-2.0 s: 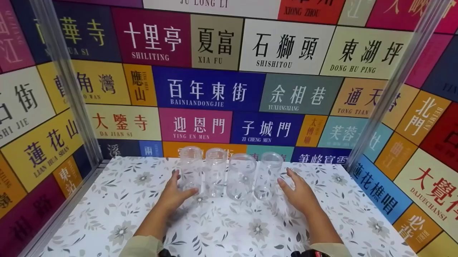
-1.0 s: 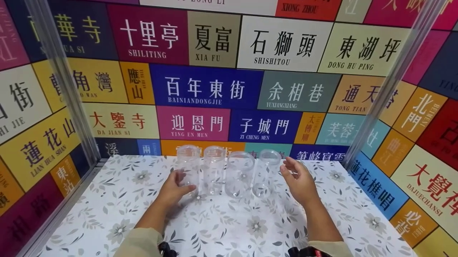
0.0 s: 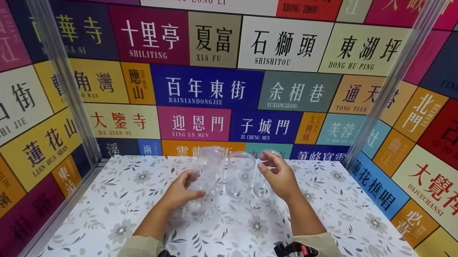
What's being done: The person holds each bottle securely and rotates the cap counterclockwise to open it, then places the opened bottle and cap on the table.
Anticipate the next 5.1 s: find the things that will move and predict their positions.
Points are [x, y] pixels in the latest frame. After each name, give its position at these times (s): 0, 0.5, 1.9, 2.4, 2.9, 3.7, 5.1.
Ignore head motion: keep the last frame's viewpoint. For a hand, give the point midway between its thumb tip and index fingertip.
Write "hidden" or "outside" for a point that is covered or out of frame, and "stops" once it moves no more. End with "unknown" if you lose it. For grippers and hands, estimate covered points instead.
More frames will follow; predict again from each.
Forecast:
clear plastic bottle: [201, 176] [211, 180] [222, 181] [222, 181] [223, 181] [222, 182] hidden
clear plastic cap: [210, 155] [225, 163] [239, 168] stops
left hand: [207, 178] [215, 181] [223, 185] stops
right hand: [265, 154] [252, 158] [244, 166] stops

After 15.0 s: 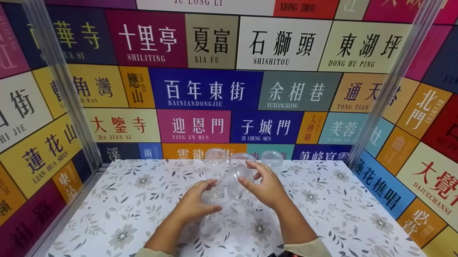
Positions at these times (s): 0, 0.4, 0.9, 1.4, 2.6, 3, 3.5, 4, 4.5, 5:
clear plastic bottle: [224, 187] [224, 187] [219, 182] [201, 174] [158, 170] [155, 170] stops
clear plastic cap: [242, 171] [243, 172] [247, 165] [268, 159] [290, 174] [287, 179] [286, 183] stops
left hand: [224, 189] [225, 189] [220, 184] [203, 176] [164, 174] [162, 174] [158, 174] [155, 174] [153, 177] [156, 180]
right hand: [246, 166] [245, 168] [253, 160] [272, 155] [294, 169] [290, 173] [289, 178] [291, 178] [292, 174] [293, 172]

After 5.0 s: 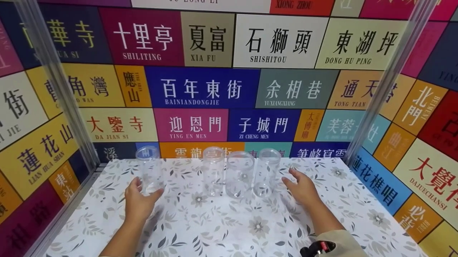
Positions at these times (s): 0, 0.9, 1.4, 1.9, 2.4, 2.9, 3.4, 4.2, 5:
clear plastic cap: [213, 152] [213, 152] [213, 152] [213, 152] [213, 152] [213, 152] [213, 153] [218, 152] [237, 159]
left hand: [154, 180] [187, 181] [197, 180] [203, 180] [212, 178] [217, 177] [216, 178] [215, 177] [223, 180]
right hand: [290, 169] [289, 165] [288, 164] [281, 165] [272, 163] [268, 162] [266, 162] [254, 155] [240, 155]

